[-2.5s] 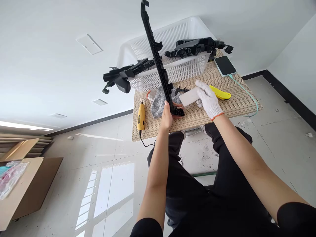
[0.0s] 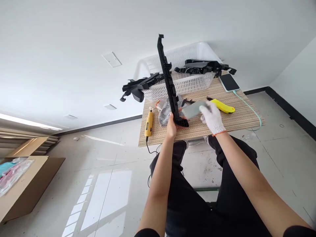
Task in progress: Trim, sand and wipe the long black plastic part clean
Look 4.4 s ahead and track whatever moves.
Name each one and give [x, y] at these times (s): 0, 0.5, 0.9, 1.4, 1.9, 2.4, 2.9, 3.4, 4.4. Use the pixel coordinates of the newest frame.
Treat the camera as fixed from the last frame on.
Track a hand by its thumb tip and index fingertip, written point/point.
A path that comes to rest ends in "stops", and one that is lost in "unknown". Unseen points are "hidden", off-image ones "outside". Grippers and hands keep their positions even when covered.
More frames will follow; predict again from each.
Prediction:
long black plastic part: [168, 80] [172, 81] [175, 82] [183, 82] [187, 85] stops
grey-white sanding block: [194, 110] [191, 97] [184, 104] stops
yellow rotary tool: [149, 123] [149, 123] [149, 123] [149, 123] [151, 120] [170, 110] [171, 108] [173, 108] [173, 114]
left hand: [171, 110]/[182, 109] [171, 110]/[182, 113] [177, 112]/[182, 118] [176, 118]/[176, 124] [152, 129]/[148, 125] [171, 121]/[165, 111] [173, 119]/[168, 110] [174, 120]/[170, 110] [174, 126]/[170, 117]
right hand: [201, 107]/[202, 103] [208, 102]/[215, 96] [197, 110]/[197, 108] [187, 119]/[187, 119] [193, 113]/[193, 116] [194, 120]/[192, 117] [193, 119]/[191, 117] [193, 119]/[190, 117] [192, 120]/[189, 116]

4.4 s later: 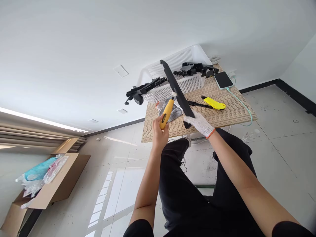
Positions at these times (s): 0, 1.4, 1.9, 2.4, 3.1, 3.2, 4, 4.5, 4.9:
long black plastic part: [176, 89] [178, 90] [178, 90] [180, 89] [183, 87] stops
yellow rotary tool: [166, 113] [166, 106] [159, 83] [158, 73] [160, 79] [161, 83] [182, 95] [190, 101] [151, 117]
left hand: [168, 124]/[164, 116] [164, 116]/[162, 107] [158, 94]/[156, 86] [157, 84]/[155, 77] [155, 92]/[157, 83] [155, 95]/[158, 86] [171, 108]/[176, 97] [181, 111]/[182, 102] [151, 126]/[146, 120]
right hand: [183, 118]/[181, 115] [183, 117]/[183, 117] [184, 117]/[184, 118] [187, 113]/[186, 113] [200, 104]/[198, 102] [205, 102]/[203, 100] [208, 100]/[205, 100] stops

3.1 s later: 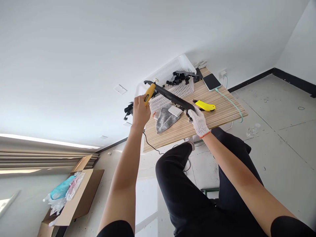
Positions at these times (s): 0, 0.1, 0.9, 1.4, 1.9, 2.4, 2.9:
yellow rotary tool: [149, 93] [151, 97] [168, 105] [175, 109] [146, 128] [148, 133] [147, 133]
left hand: [147, 105]/[147, 96] [148, 108]/[149, 99] [162, 117]/[164, 107] [170, 119]/[170, 111] [148, 136]/[143, 131] [150, 138]/[147, 134] [164, 126]/[164, 125]
right hand: [189, 110]/[187, 107] [193, 107]/[192, 105] [196, 104]/[194, 104] [196, 105]/[194, 104] [196, 105]/[194, 104] [180, 122]/[184, 124] [180, 121]/[184, 123]

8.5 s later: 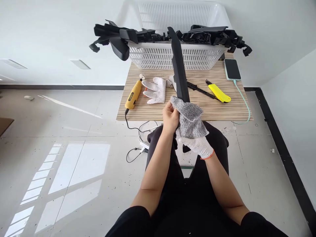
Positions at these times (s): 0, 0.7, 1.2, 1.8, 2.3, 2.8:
long black plastic part: [181, 80] [190, 78] [182, 80] [186, 77] [184, 78] [180, 76]
grey cloth: [190, 118] [196, 120] [192, 118] [194, 119] [193, 119] [191, 119]
left hand: [181, 102]/[180, 105] [192, 113]/[189, 97] [183, 105]/[182, 103] [187, 108]/[186, 99] [186, 107]/[184, 100] [184, 108]/[181, 100]
right hand: [177, 140]/[188, 114] [181, 134]/[189, 113] [178, 138]/[186, 116] [180, 133]/[189, 113] stops

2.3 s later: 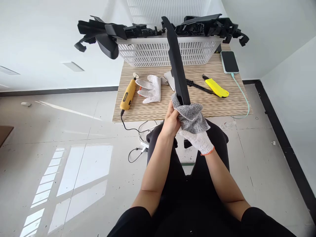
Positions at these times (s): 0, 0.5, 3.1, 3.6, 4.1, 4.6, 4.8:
long black plastic part: [179, 74] [175, 72] [164, 70] [168, 111] [151, 101] [169, 94] [173, 96]
grey cloth: [191, 117] [188, 116] [189, 112] [171, 68] [137, 41] [184, 46] [182, 52]
left hand: [182, 104]/[180, 97] [180, 106]/[177, 98] [189, 94]/[188, 78] [175, 70]/[153, 38] [120, 3]/[125, 24] [193, 37]/[174, 8] [189, 59]/[176, 33]
right hand: [178, 131]/[188, 111] [177, 132]/[184, 111] [176, 135]/[177, 126] [176, 139]/[177, 136] [176, 142]/[175, 138] [178, 140]/[181, 138] [179, 139]/[182, 138]

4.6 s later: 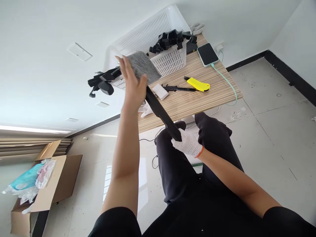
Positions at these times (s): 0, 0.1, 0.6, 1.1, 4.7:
long black plastic part: [154, 104] [158, 105] [162, 109] [155, 91] [162, 103]
grey cloth: [143, 68] [148, 71] [152, 83] [173, 110] [171, 122]
left hand: [141, 61]/[125, 48] [154, 73]/[138, 59] [154, 90]/[156, 87] [178, 120]/[178, 112] [176, 129]/[168, 121]
right hand: [173, 140]/[176, 139] [174, 140]/[177, 138] [173, 139]/[175, 136] [172, 136]/[173, 135] [169, 145]/[169, 133]

